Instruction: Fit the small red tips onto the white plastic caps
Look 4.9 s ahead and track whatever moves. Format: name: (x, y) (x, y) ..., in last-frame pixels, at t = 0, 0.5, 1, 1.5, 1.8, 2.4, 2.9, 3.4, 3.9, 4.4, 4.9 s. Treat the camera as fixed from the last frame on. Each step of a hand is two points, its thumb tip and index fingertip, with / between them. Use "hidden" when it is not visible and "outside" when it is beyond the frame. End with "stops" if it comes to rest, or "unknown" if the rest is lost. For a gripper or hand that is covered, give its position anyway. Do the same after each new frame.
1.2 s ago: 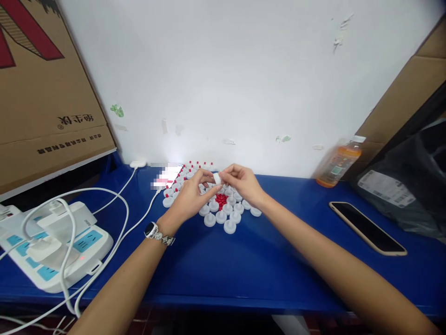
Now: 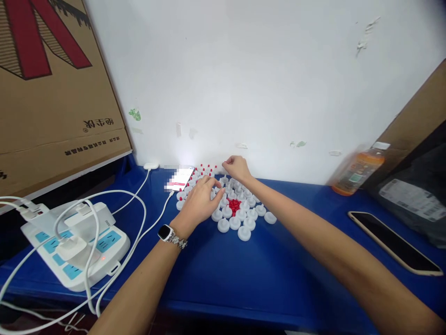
white plastic cap: hidden (236, 190) (237, 190) (236, 188) (227, 182) (225, 183) hidden hidden hidden hidden hidden
white plastic cap: hidden hidden hidden hidden hidden hidden hidden (228, 191) (229, 185) (234, 174) hidden
left hand: (225, 190)/(221, 189) (240, 197)/(237, 188) (240, 195)/(237, 185) (239, 196)/(237, 185) (230, 190)/(229, 178) (231, 188)/(227, 179) (216, 188)/(216, 188) (229, 195)/(226, 191) (227, 185)/(227, 179) (223, 192)/(224, 193) (222, 190)/(222, 191)
right hand: (225, 166)/(225, 168) (242, 186)/(245, 196) (241, 180)/(251, 196) (244, 175)/(249, 194) (244, 185)/(253, 197) (229, 184)/(231, 188) (226, 178)/(227, 181) (232, 196)/(234, 196) (232, 179)/(235, 184) (234, 171)/(232, 173) (228, 188)/(226, 187)

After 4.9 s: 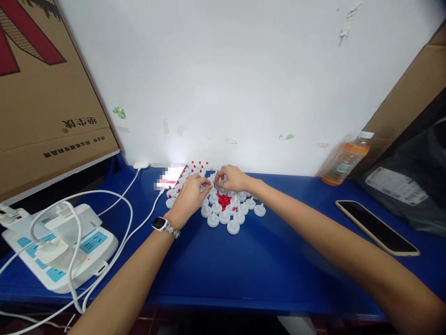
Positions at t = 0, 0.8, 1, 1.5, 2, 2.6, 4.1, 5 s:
left hand: (211, 187)/(212, 187) (210, 187)/(209, 189) (211, 188)/(210, 190) (215, 186)/(214, 189) (218, 186)/(215, 190) (220, 189)/(217, 194) (208, 192)/(203, 200) (224, 196)/(224, 184)
right hand: (218, 184)/(216, 184) (213, 188)/(214, 188) (218, 191)/(218, 190) (232, 211)/(237, 207) (237, 210)/(241, 211) (237, 216)/(239, 213) (204, 174)/(207, 173) (228, 182)/(232, 194)

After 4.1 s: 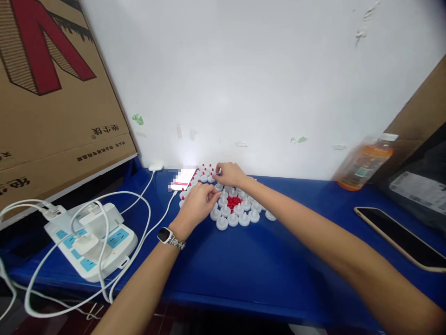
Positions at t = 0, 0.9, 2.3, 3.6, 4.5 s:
white plastic cap: hidden (233, 191) (218, 176) hidden hidden
white plastic cap: hidden hidden hidden (232, 189) (223, 191)
left hand: (220, 194)/(215, 200) (236, 198)/(236, 185) (214, 195)/(211, 198) (232, 197)/(233, 185) (228, 197)/(226, 187)
right hand: (215, 176)/(218, 174) (240, 184)/(244, 195) (216, 179)/(216, 180) (234, 180)/(245, 193) (231, 185)/(231, 188)

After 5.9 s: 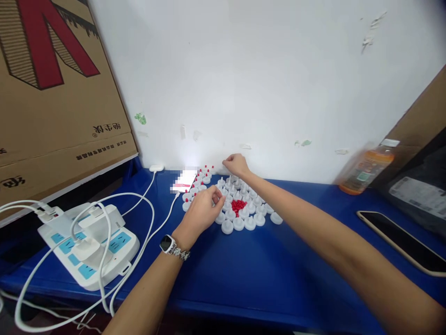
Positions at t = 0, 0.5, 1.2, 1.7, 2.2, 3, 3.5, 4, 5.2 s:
white plastic cap: hidden (236, 195) (233, 194) (226, 172) hidden hidden hidden hidden hidden
left hand: (225, 197)/(221, 199) (240, 201)/(239, 189) (234, 201)/(234, 189) (230, 201)/(223, 203) (225, 199)/(222, 201) (205, 197)/(192, 189) (214, 191)/(207, 186) (208, 197)/(205, 194) (232, 192)/(230, 184)
right hand: (226, 164)/(226, 166) (243, 189)/(246, 196) (242, 194)/(240, 197) (229, 170)/(226, 171) (220, 172)/(219, 172) (208, 189)/(208, 189) (221, 192)/(221, 195) (221, 192)/(221, 195) (232, 182)/(233, 187)

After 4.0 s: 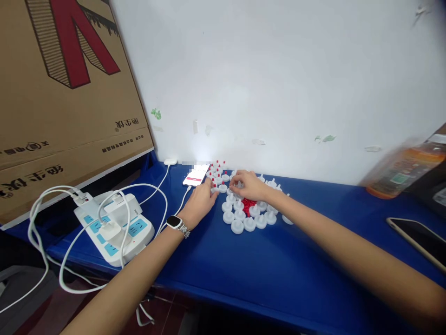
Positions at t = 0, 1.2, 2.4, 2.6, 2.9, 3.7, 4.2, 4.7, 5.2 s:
white plastic cap: hidden hidden hidden hidden (214, 180) (225, 178) stops
left hand: (218, 192)/(215, 188) (242, 188)/(241, 179) (230, 195)/(225, 189) (230, 196)/(225, 191) (225, 183)/(219, 177) (230, 183)/(230, 172) (232, 186)/(226, 172) (221, 186)/(219, 188) (230, 184)/(227, 173)
right hand: (232, 187)/(231, 190) (243, 178)/(244, 183) (238, 183)/(239, 187) (226, 177)/(228, 176) (223, 172)/(224, 175) (255, 185)/(262, 196) (233, 174)/(233, 177) (225, 175)/(226, 174) (228, 170)/(234, 177)

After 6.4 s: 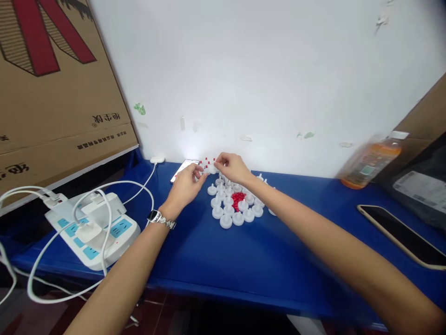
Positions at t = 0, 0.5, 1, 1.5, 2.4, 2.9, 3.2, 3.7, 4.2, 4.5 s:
white plastic cap: hidden hidden hidden (227, 179) (210, 166) (216, 169) (214, 167) hidden hidden hidden
white plastic cap: hidden hidden hidden hidden hidden hidden hidden (227, 178) (219, 179) (212, 169)
small red tip: hidden hidden hidden hidden hidden hidden hidden hidden (235, 177) (215, 163)
left hand: (208, 175)/(205, 172) (202, 184)/(201, 188) (211, 179)/(205, 171) (227, 184)/(226, 173) (207, 179)/(202, 175) (210, 186)/(206, 190) (211, 181)/(208, 176) (227, 182)/(225, 173) (225, 184)/(222, 174) (215, 175)/(210, 165)
right hand: (215, 166)/(215, 168) (206, 169)/(209, 167) (214, 166)/(215, 169) (241, 168)/(247, 182) (214, 164)/(213, 165) (217, 165)/(217, 163) (215, 162)/(216, 164) (237, 168)/(242, 182) (234, 178)/(240, 183) (218, 163)/(219, 165)

